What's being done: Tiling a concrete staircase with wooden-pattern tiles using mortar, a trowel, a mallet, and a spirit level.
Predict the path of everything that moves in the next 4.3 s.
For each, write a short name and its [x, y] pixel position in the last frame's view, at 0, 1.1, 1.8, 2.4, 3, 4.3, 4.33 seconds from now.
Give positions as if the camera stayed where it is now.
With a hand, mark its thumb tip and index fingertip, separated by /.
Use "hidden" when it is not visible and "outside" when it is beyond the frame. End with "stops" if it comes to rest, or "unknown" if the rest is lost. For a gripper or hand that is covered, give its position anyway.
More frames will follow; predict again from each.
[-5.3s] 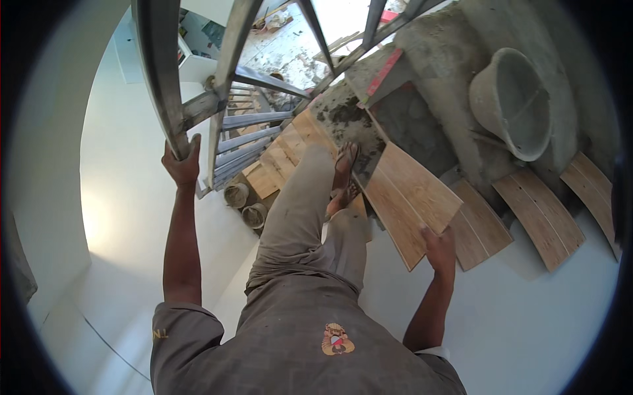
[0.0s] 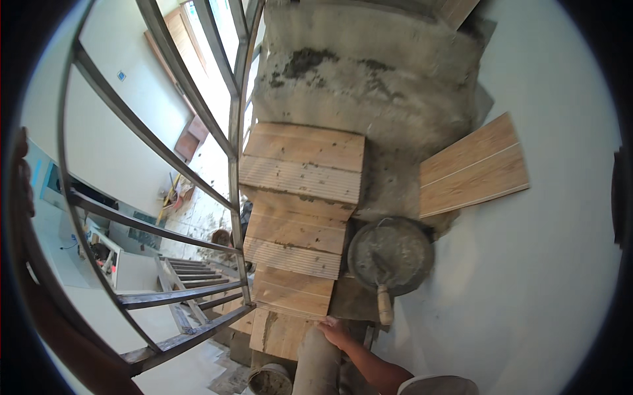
steel trowel with wooden handle: [382, 281] [382, 281] [384, 290] [432, 281] [402, 295] [397, 293] [396, 292]
right hand: [319, 323]/[320, 319] [465, 183]/[466, 176] [371, 320]/[387, 320] [433, 294]/[429, 299] [380, 318]/[392, 320] [380, 312]/[396, 311] [380, 311]/[396, 310]

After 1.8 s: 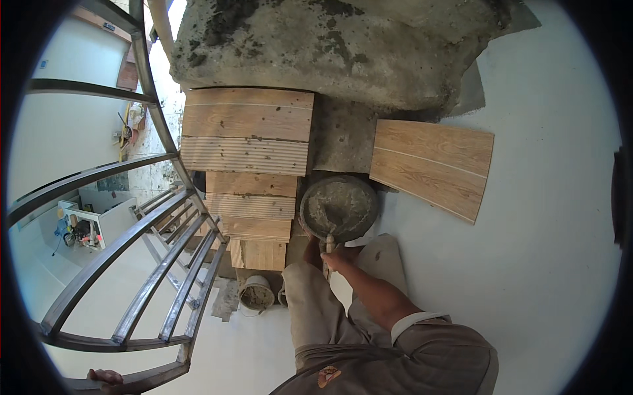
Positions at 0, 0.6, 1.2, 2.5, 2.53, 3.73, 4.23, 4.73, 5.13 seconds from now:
steel trowel with wooden handle: [331, 225] [369, 237] [347, 228] [342, 231] [341, 231] [342, 231] [338, 226] [237, 105] [246, 93]
left hand: [97, 382]/[91, 368] [91, 374]/[85, 360] [89, 372]/[91, 365] [92, 386]/[94, 374] [93, 388]/[95, 377] [94, 385]/[87, 366] [104, 384]/[94, 367] [118, 382]/[114, 378] [108, 374]/[106, 372]
right hand: [321, 256]/[335, 254] [368, 253]/[364, 256] [328, 253]/[339, 252] [327, 253]/[341, 251] [327, 253]/[341, 250] [330, 248]/[341, 243] [334, 245]/[340, 234] [253, 138]/[261, 130] [274, 143]/[276, 141]

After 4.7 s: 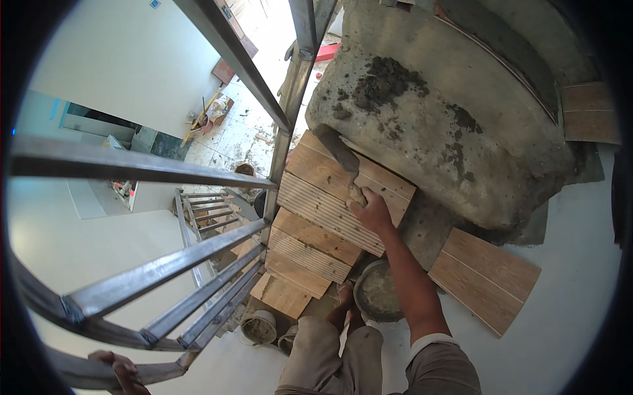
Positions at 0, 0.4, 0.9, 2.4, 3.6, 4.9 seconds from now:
steel trowel with wooden handle: [346, 165] [359, 158] [337, 172] [374, 165] [343, 156] [313, 157]
left hand: [110, 363]/[105, 354] [105, 352]/[99, 345] [105, 349]/[99, 341] [119, 365]/[114, 359] [119, 376]/[117, 372] [108, 368]/[104, 362]
right hand: [352, 203]/[360, 199] [370, 218]/[371, 216] [325, 213]/[326, 210] [376, 192]/[390, 186] [333, 188]/[347, 185] [306, 193]/[318, 182]

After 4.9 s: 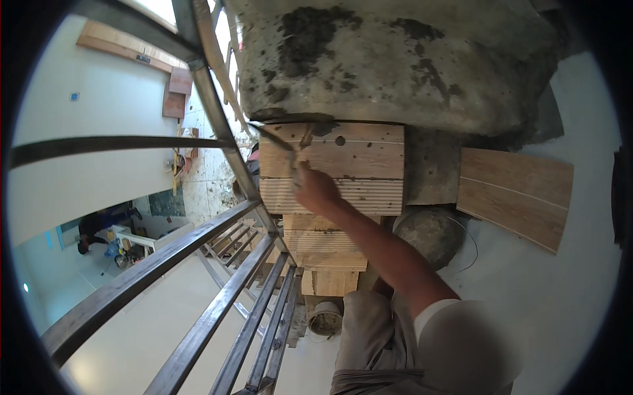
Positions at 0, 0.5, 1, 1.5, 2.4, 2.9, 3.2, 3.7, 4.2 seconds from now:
steel trowel with wooden handle: [287, 148] [349, 138] [429, 268] [425, 253] [431, 259] [433, 215] [385, 137] [379, 145] [395, 141]
right hand: [298, 187]/[305, 170] [356, 181]/[363, 169] [429, 296]/[438, 285] [414, 273]/[425, 266] [421, 278]/[431, 271] [430, 243]/[438, 237] [401, 176]/[407, 164] [394, 179]/[401, 165] [405, 183]/[410, 176]

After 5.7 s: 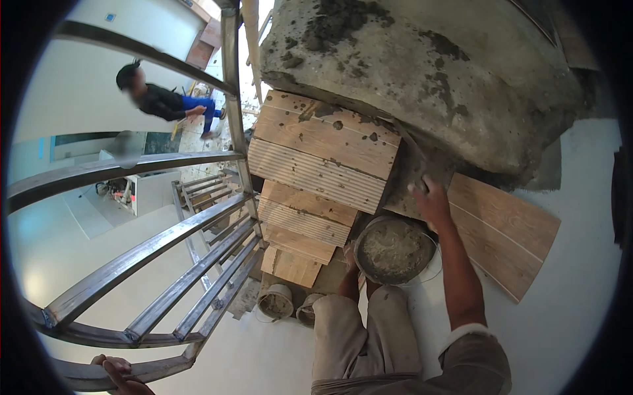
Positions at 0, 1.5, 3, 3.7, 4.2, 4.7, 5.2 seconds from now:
steel trowel with wooden handle: [416, 153] [400, 267] [403, 265] [440, 145] [394, 131] [384, 137] [376, 127]
left hand: [108, 356]/[110, 357] [99, 351]/[102, 347] [90, 341]/[102, 352] [109, 350]/[110, 354] [105, 350]/[105, 347] [110, 355]/[107, 350] [117, 364]/[111, 359]
right hand: [407, 185]/[415, 177] [394, 295]/[402, 291] [397, 282]/[405, 278] [447, 177]/[451, 183] [403, 163]/[413, 153] [397, 166]/[410, 162] [381, 156]/[391, 145]

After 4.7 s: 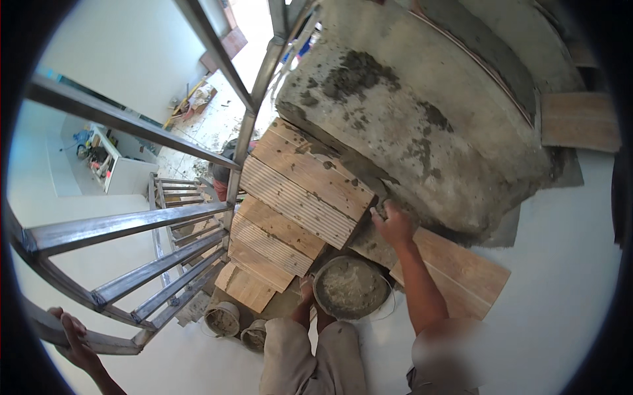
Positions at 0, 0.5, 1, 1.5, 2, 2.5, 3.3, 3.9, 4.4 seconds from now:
steel trowel with wooden handle: [367, 184] [363, 173] [350, 163] [305, 134] [304, 136] [296, 146] [406, 202] [375, 193] [387, 183]
left hand: [61, 313]/[59, 308] [68, 325]/[62, 317] [71, 334]/[62, 317] [78, 322]/[75, 316] [66, 321]/[68, 324] [71, 326]/[73, 330] [59, 312]/[59, 309] [61, 303]/[68, 314] [65, 303]/[60, 304]
right hand: [373, 211]/[385, 210] [362, 198]/[372, 192] [352, 185]/[363, 183] [305, 158]/[314, 153] [302, 163]/[314, 155] [287, 174]/[298, 170] [395, 225]/[404, 223] [374, 217]/[383, 212] [388, 206]/[397, 201]

